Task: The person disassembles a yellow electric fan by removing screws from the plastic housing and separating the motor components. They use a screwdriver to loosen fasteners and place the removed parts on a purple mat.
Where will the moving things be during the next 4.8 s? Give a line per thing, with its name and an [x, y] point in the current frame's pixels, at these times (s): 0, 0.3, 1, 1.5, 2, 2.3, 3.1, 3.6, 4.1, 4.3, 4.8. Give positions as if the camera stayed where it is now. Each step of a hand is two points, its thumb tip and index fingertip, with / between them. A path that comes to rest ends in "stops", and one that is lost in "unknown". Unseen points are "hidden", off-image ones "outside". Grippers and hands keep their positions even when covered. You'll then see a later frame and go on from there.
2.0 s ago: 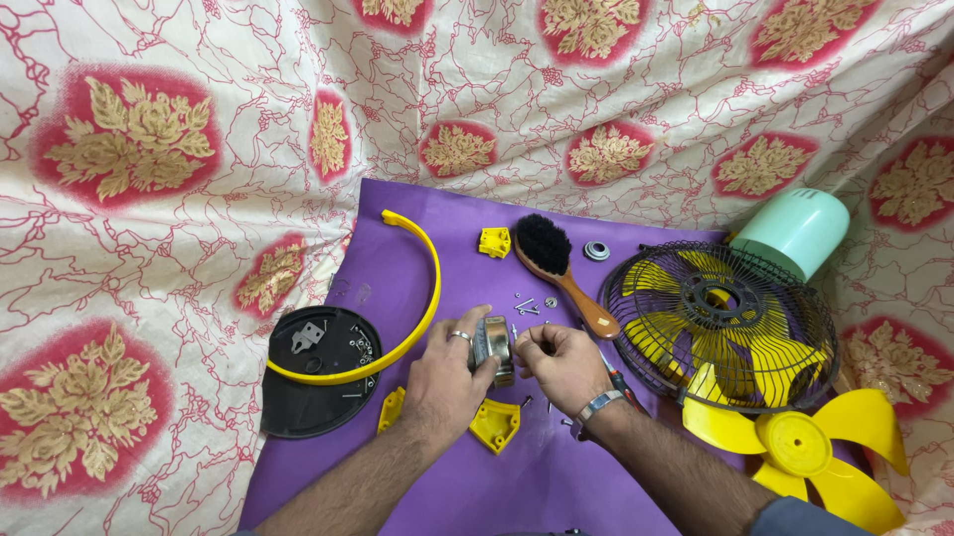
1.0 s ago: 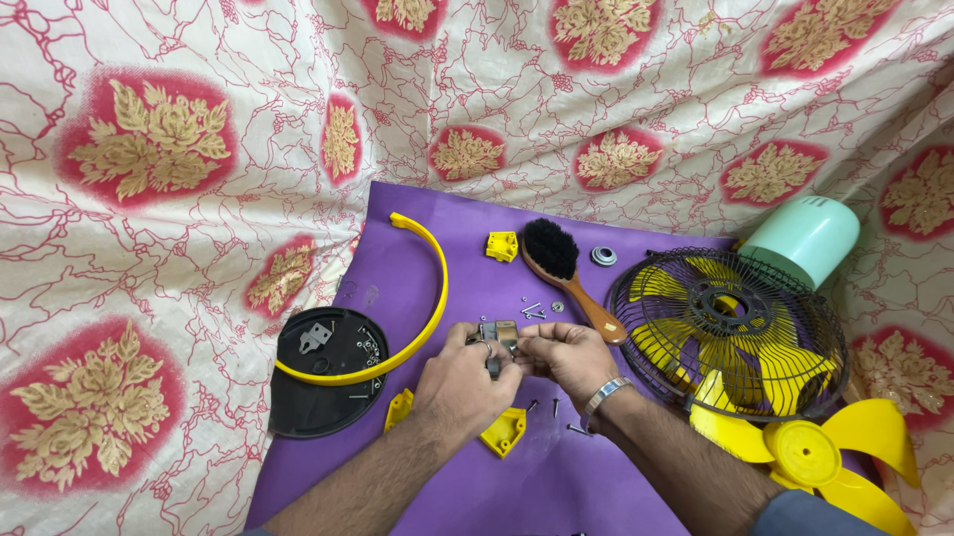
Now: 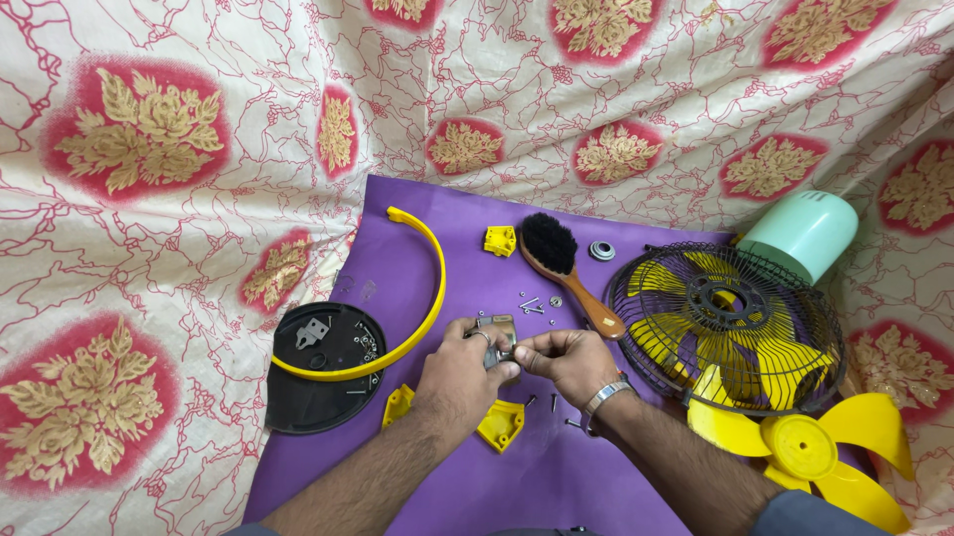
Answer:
right hand: [518, 357]/[521, 355] [517, 348]/[521, 359] [523, 354]/[529, 336] [523, 356]/[529, 328] [529, 352]/[532, 333] [525, 344]/[534, 339] [527, 350]/[530, 341] [531, 352]/[530, 325] [528, 346]/[527, 329] [524, 349]/[527, 346] [532, 344]/[534, 328]

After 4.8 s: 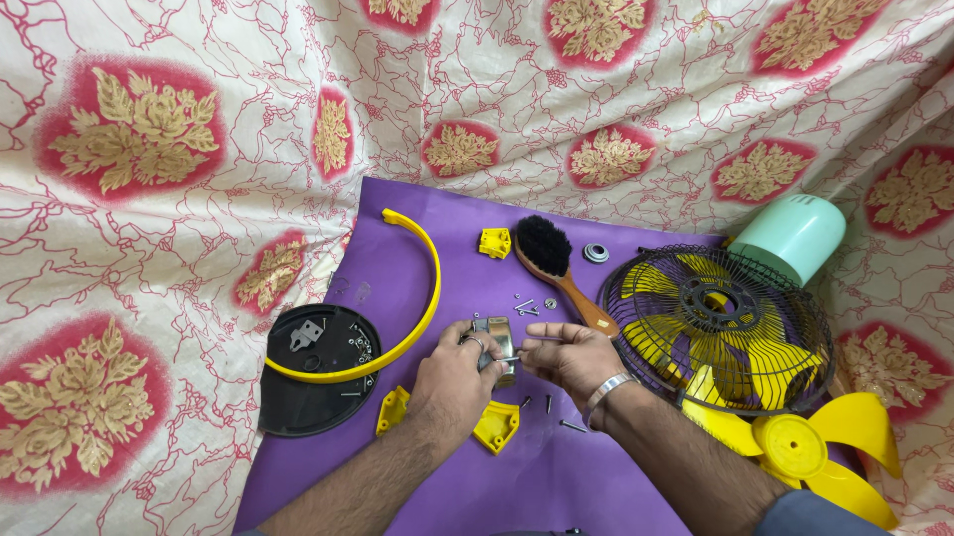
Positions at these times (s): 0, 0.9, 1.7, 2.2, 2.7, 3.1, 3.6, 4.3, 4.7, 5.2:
left hand: [501, 367]/[491, 358] [500, 369]/[488, 340] [499, 364]/[493, 341] [496, 362]/[497, 344] [498, 364]/[490, 352] [499, 363]/[488, 351] [480, 346]/[471, 339] [470, 370]/[464, 369] [480, 373]/[472, 373] [480, 370]/[475, 373]
right hand: [526, 347]/[528, 331] [523, 355]/[516, 341] [513, 343]/[516, 338] [512, 348]/[515, 350] [525, 347]/[522, 353] [525, 358]/[526, 356] [517, 359]/[515, 356] [515, 353]/[517, 357] [518, 350]/[522, 366] [509, 362]/[517, 373]

